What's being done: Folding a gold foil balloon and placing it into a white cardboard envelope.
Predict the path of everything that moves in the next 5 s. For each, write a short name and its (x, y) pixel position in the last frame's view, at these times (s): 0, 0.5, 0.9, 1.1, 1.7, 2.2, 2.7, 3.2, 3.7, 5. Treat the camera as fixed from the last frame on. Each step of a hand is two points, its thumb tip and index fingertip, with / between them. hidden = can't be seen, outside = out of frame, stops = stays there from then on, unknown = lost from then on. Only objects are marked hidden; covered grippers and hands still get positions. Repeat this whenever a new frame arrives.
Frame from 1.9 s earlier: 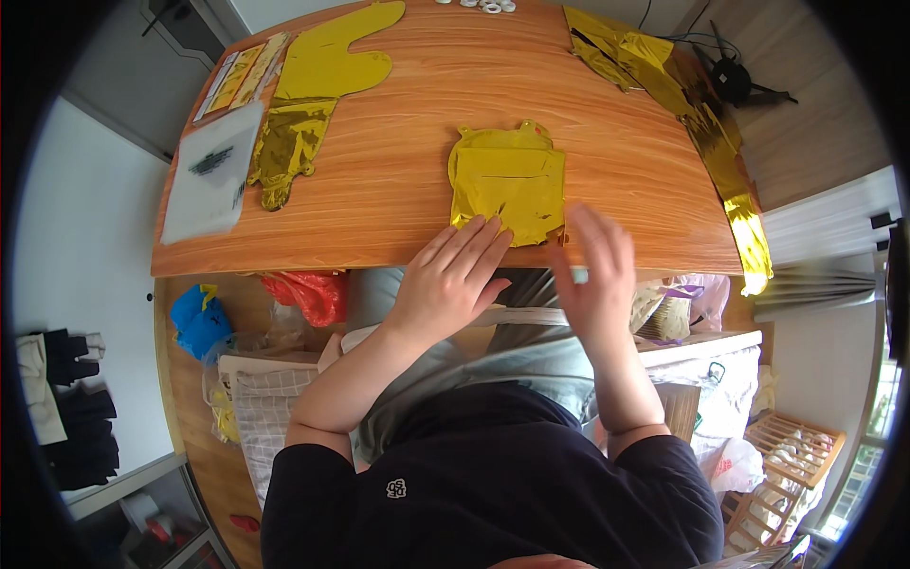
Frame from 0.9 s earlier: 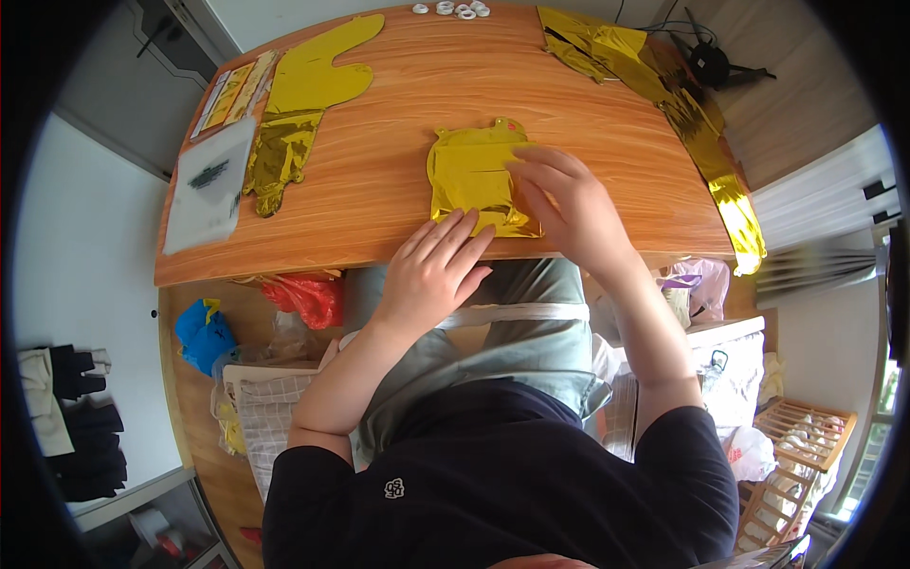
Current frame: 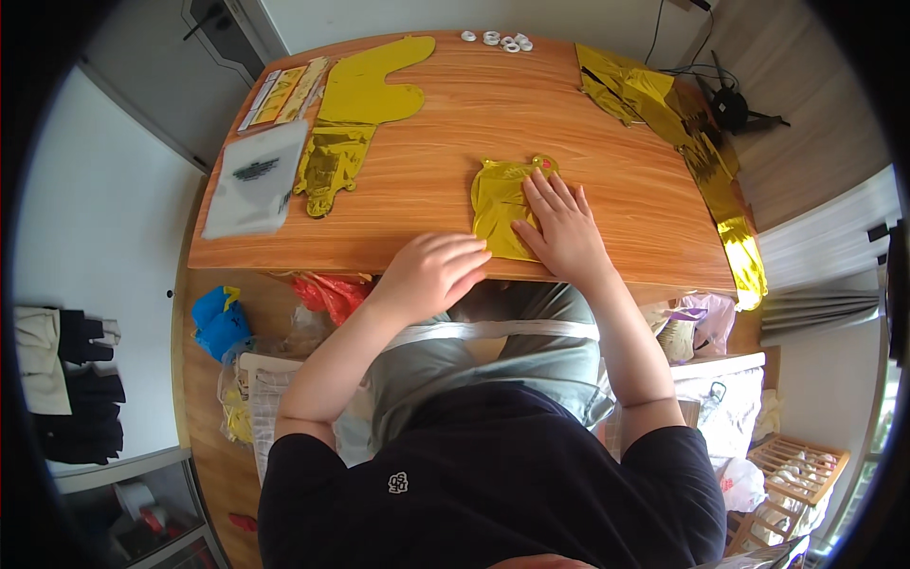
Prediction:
left hand: (479, 271)/(491, 242) (535, 213)/(527, 165) unknown
right hand: (517, 222)/(531, 179) (543, 209)/(544, 168) (580, 264)/(574, 246) (580, 268)/(572, 249) (572, 284)/(569, 261) (578, 281)/(571, 258) (582, 221)/(572, 197) (581, 214)/(571, 193) (557, 249)/(557, 198) (562, 219)/(554, 180)

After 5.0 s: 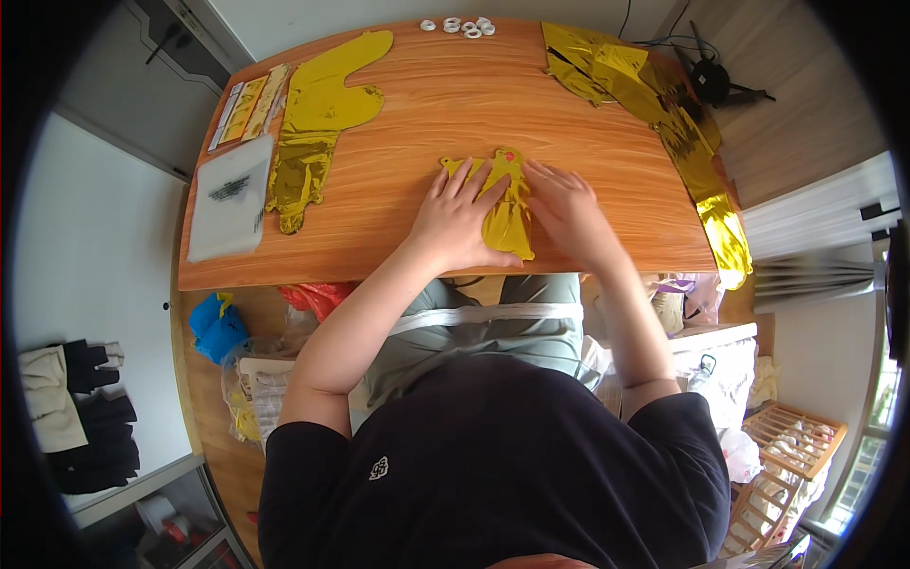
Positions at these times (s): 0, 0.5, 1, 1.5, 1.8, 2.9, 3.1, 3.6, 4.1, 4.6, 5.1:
folded gold foil balloon: (488, 209) (483, 208) (481, 208) (480, 211) (480, 208) (466, 234) (477, 242) stops
left hand: (513, 262)/(505, 176) (482, 235)/(475, 157) (450, 248)/(452, 181) (447, 266)/(446, 182) (449, 268)/(447, 184) (442, 251)/(446, 213) (437, 224)/(423, 179) (486, 228)/(493, 177) (488, 231)/(489, 173) unknown
right hand: (529, 212)/(519, 172) (468, 228)/(494, 171) (464, 221)/(470, 173) (455, 242)/(464, 180) (452, 250)/(463, 180) (525, 256)/(520, 224) (520, 246)/(526, 208) (512, 235)/(519, 197) (504, 210)/(511, 178) (505, 205)/(511, 172) (504, 200)/(513, 167)

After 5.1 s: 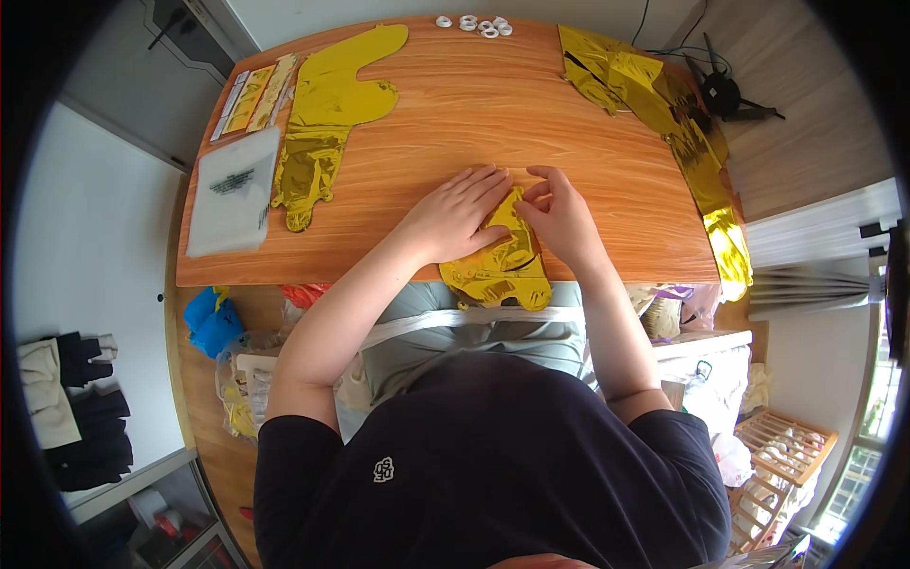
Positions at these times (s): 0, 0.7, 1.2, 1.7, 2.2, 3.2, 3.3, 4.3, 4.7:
right hand: (519, 205)/(528, 172) (531, 205)/(529, 173) (532, 219)/(521, 211) (535, 225)/(524, 216) (536, 231)/(526, 221) (540, 258)/(525, 241) (540, 260)/(526, 243) (536, 258)/(528, 245) (515, 236)/(507, 213)

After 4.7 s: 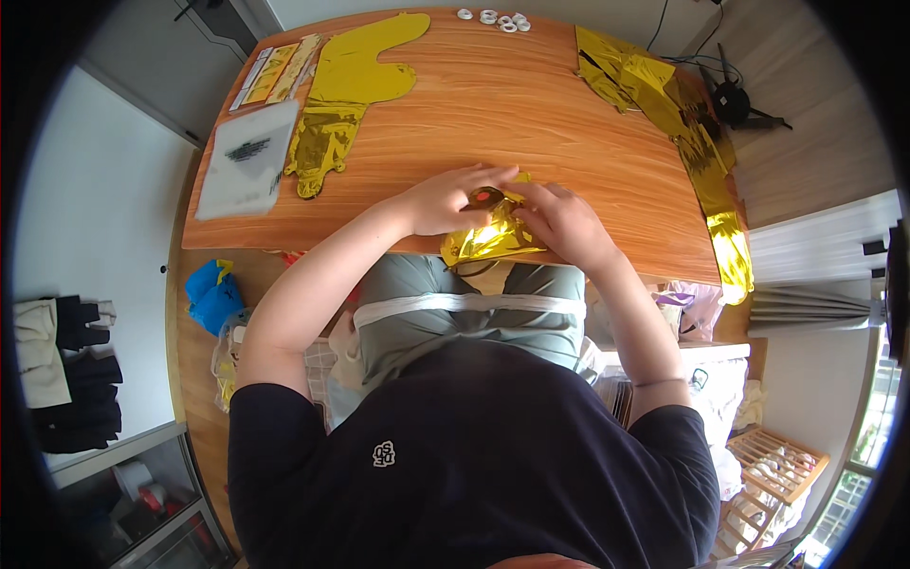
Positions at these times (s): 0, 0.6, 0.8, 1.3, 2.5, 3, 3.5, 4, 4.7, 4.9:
left hand: (493, 236)/(519, 175) (479, 218)/(495, 193) (486, 222)/(499, 192) (503, 217)/(525, 185) unknown
right hand: (519, 218)/(513, 195) (508, 240)/(510, 222) (515, 244)/(514, 226) (519, 230)/(520, 212) (532, 256)/(514, 235) (523, 241)/(518, 228) (518, 232)/(518, 221) (514, 231)/(515, 219) (513, 215)/(516, 202) (511, 213)/(517, 195)

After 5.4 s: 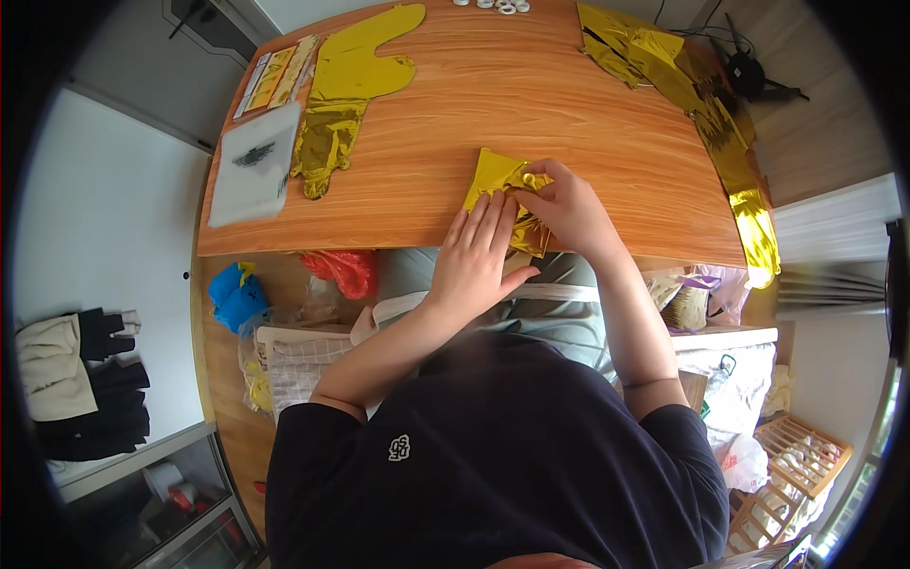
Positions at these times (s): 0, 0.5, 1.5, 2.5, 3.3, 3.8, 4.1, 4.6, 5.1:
left hand: (533, 270)/(509, 202) (523, 274)/(506, 202) (493, 207)/(517, 174) (518, 208)/(536, 172) (501, 157)/(510, 154) (515, 174)/(525, 154) (521, 192)/(530, 161) (516, 213)/(541, 178) (529, 214)/(550, 186)
right hand: (523, 198)/(530, 175) (534, 250)/(527, 224) (533, 238)/(526, 227) (533, 211)/(529, 194) (551, 193)/(550, 166) (548, 190)/(533, 173) (569, 205)/(571, 181) (564, 211)/(569, 198) (572, 224)/(576, 208)

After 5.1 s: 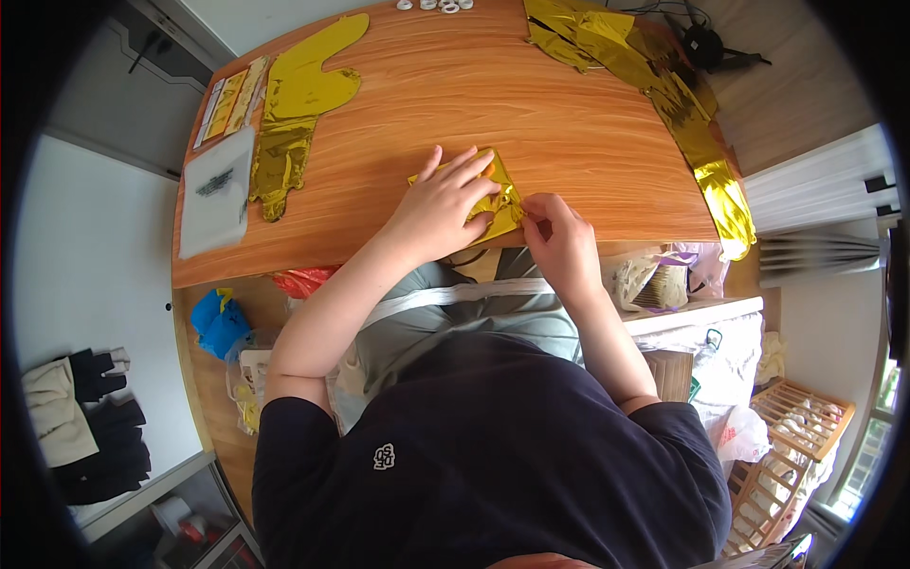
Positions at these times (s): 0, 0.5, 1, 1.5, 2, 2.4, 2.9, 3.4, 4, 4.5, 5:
left hand: (485, 212)/(503, 181) (499, 227)/(519, 188) (497, 229)/(513, 202) (498, 228)/(509, 205) (496, 228)/(522, 208) (496, 229)/(521, 216) (495, 228)/(521, 215) (499, 234)/(524, 214) (499, 231)/(519, 220) (501, 234)/(519, 220) (489, 220)/(518, 175)
right hand: (528, 218)/(531, 201) (530, 216)/(532, 202) (535, 223)/(535, 215) (543, 225)/(549, 215) (535, 230)/(536, 226) (536, 228)/(536, 220) (550, 236)/(547, 222) (543, 246)/(538, 231) (542, 249)/(532, 225) (536, 243)/(529, 222) (524, 233)/(520, 218)

